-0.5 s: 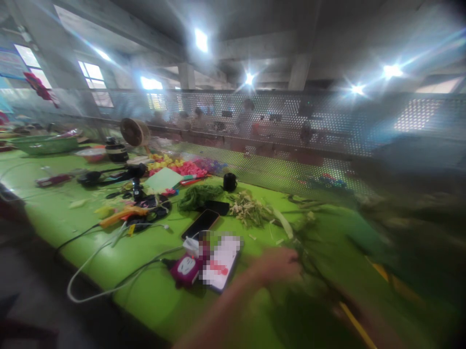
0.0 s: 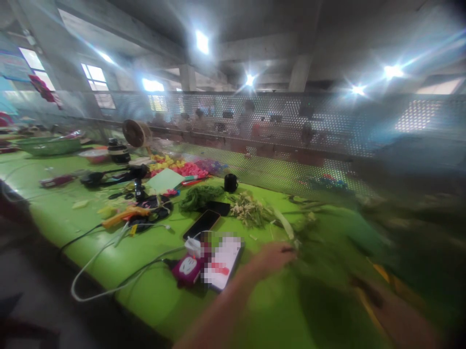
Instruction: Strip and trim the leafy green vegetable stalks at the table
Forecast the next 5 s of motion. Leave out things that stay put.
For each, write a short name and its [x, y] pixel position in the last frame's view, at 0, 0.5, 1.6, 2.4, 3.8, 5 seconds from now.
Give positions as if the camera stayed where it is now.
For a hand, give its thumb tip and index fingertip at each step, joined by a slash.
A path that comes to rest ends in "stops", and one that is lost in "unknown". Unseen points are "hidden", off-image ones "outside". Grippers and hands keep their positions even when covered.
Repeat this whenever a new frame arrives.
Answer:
leafy green stalk: [300, 258] [300, 258] [316, 274] [315, 272] [312, 271] [308, 270]
left hand: [295, 256]/[294, 262] [301, 255]/[298, 252] [317, 274]/[314, 271] [314, 271]/[311, 268] [312, 264]/[308, 266] [309, 263]/[306, 262]
right hand: [363, 285]/[356, 280] [355, 279]/[344, 270] [324, 265]/[321, 267] [325, 264]/[321, 266] [326, 270]/[326, 274] [324, 263]/[319, 265]

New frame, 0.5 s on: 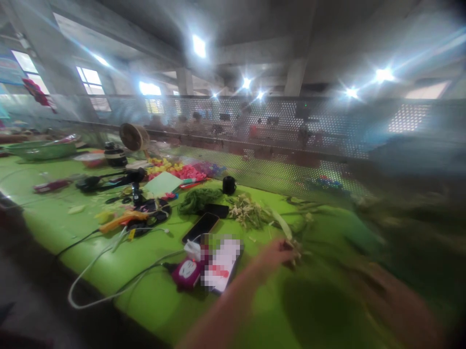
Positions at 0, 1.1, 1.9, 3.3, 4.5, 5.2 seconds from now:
leafy green stalk: [299, 258] [314, 274] [313, 271] stops
left hand: [299, 256]/[296, 253] [314, 274]/[312, 271] [312, 270]/[309, 268] [310, 264]/[306, 266] [307, 263]/[304, 262] [312, 267]/[310, 267]
right hand: [351, 277]/[341, 269] [322, 264]/[318, 266] [323, 264]/[319, 266] [323, 269]/[323, 274] [321, 262]/[317, 265] [320, 265]/[317, 265]

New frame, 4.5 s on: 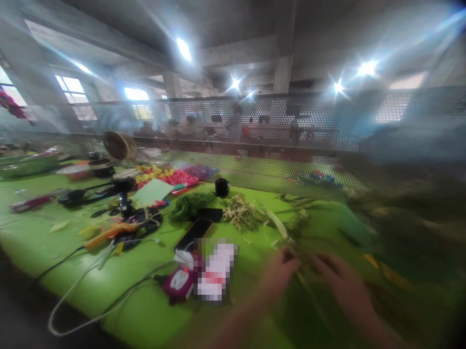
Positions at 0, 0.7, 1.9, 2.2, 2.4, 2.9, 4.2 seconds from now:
left hand: [302, 261]/[299, 260] [307, 265]/[306, 265] [307, 270]/[305, 268] [306, 266]/[305, 266] [305, 265]/[306, 266] [308, 267]/[306, 268] [304, 262]/[303, 262]
right hand: [315, 260]/[311, 262] [314, 262]/[311, 263] [314, 262]/[315, 266] [317, 262]/[315, 265] [315, 263]/[310, 258] [312, 261]/[314, 263] [319, 259]/[324, 272]

